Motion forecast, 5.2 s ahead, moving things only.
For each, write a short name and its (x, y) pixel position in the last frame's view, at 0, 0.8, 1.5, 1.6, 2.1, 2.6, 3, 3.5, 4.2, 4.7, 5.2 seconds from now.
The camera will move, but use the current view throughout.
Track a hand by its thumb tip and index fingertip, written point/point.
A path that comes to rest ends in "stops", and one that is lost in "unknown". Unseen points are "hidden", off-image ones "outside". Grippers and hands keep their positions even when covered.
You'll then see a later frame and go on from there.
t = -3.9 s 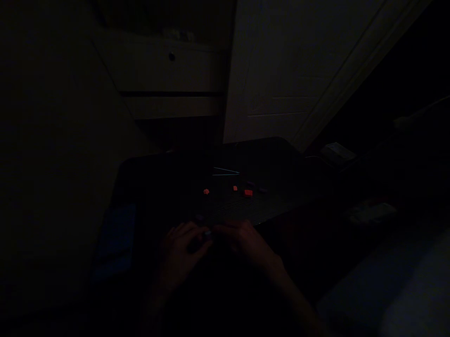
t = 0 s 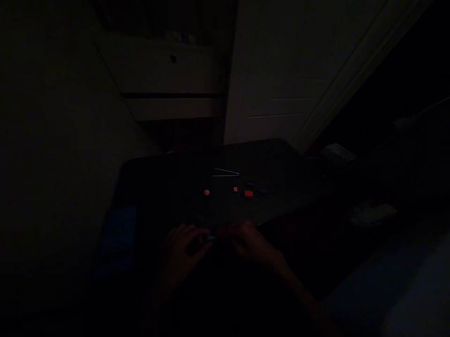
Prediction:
right hand: (223, 238)/(212, 245) (223, 236)/(211, 243) (223, 234)/(211, 239) (223, 235)/(211, 239) (223, 238)/(211, 243) (222, 235)/(212, 240) (223, 239)/(212, 240) (224, 232)/(218, 234) (224, 235)/(219, 239) stops

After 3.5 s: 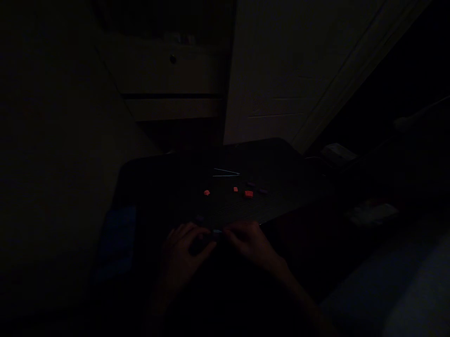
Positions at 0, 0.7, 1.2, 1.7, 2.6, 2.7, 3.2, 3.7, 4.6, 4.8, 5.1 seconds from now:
right hand: (224, 232)/(218, 234) (225, 235)/(219, 239) (226, 238)/(221, 240) (229, 241)/(222, 238) (218, 233)/(225, 239) (218, 233)/(224, 239) (219, 236)/(224, 242) (221, 231)/(228, 240) (222, 236)/(229, 242) (218, 238)/(225, 241) (220, 238)/(225, 240)

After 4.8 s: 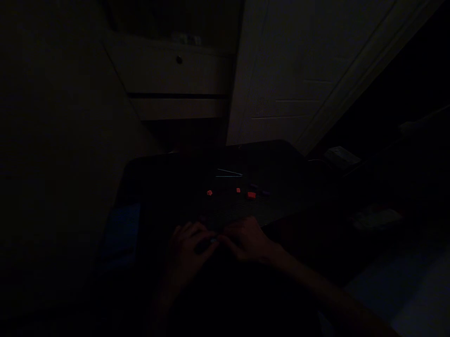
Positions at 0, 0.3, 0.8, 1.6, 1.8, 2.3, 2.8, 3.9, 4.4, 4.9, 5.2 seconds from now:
thin metal tool: (220, 237) (220, 237) (221, 237) (222, 235) (223, 230) (225, 221) hidden hidden hidden (227, 216) (227, 216)
small dark plastic part: (212, 241) (213, 241) (215, 239) (216, 238) (213, 240) (213, 235) (201, 228) hidden hidden hidden (199, 231)
left hand: (213, 240)/(216, 237) (214, 240)/(216, 238) (214, 239)/(215, 238) (214, 240)/(216, 238) (213, 240)/(215, 237) (212, 238)/(213, 235) (200, 234)/(201, 224) unknown
right hand: (220, 238)/(226, 242) (223, 238)/(227, 241) (227, 235)/(233, 241) (228, 234)/(233, 238) (221, 239)/(226, 241) (230, 222)/(233, 228) (212, 221)/(210, 211) (217, 212)/(209, 207) (213, 230)/(205, 225) (203, 238)/(199, 224) (206, 242)/(200, 235)

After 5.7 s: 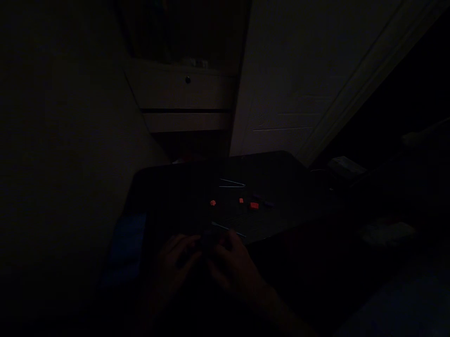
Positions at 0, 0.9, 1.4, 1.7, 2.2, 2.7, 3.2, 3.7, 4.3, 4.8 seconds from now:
orange rectangular block: (255, 206) (255, 206) (255, 206) (255, 206) (252, 209) (229, 227) (196, 232) (185, 227) (180, 225) (186, 223)
left hand: (198, 248)/(201, 239) (200, 245)/(204, 243) (203, 245)/(206, 243) (206, 245)/(207, 241) (199, 237)/(200, 239) (200, 238)/(202, 228) (197, 232)/(194, 229) (183, 227)/(179, 224) (173, 225)/(174, 221) (183, 222)/(181, 219)
right hand: (210, 262)/(203, 249) (209, 249)/(203, 242) (227, 237)/(221, 226) (256, 209)/(254, 196) (251, 212)/(248, 207) (231, 230)/(225, 222) (219, 240)/(212, 232) (211, 250)/(207, 244) (281, 205)/(278, 203) (309, 193)/(305, 193)

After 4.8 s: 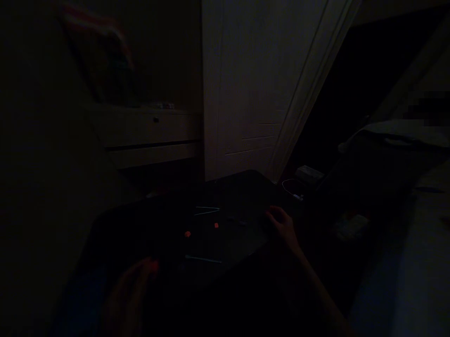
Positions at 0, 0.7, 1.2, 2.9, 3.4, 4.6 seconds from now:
orange rectangular block: (153, 267) (155, 266) (155, 267) (155, 265) (157, 272) (166, 297)
left hand: (149, 267)/(147, 263) (151, 267)/(149, 263) (151, 268)/(148, 263) (150, 267)/(149, 265) (152, 274)/(148, 272) (161, 305)/(160, 295)
right hand: (266, 209)/(266, 209) (242, 228)/(238, 224) (245, 226)/(240, 218) (263, 188)/(263, 192) (221, 234)/(222, 229) (177, 304)/(172, 289)

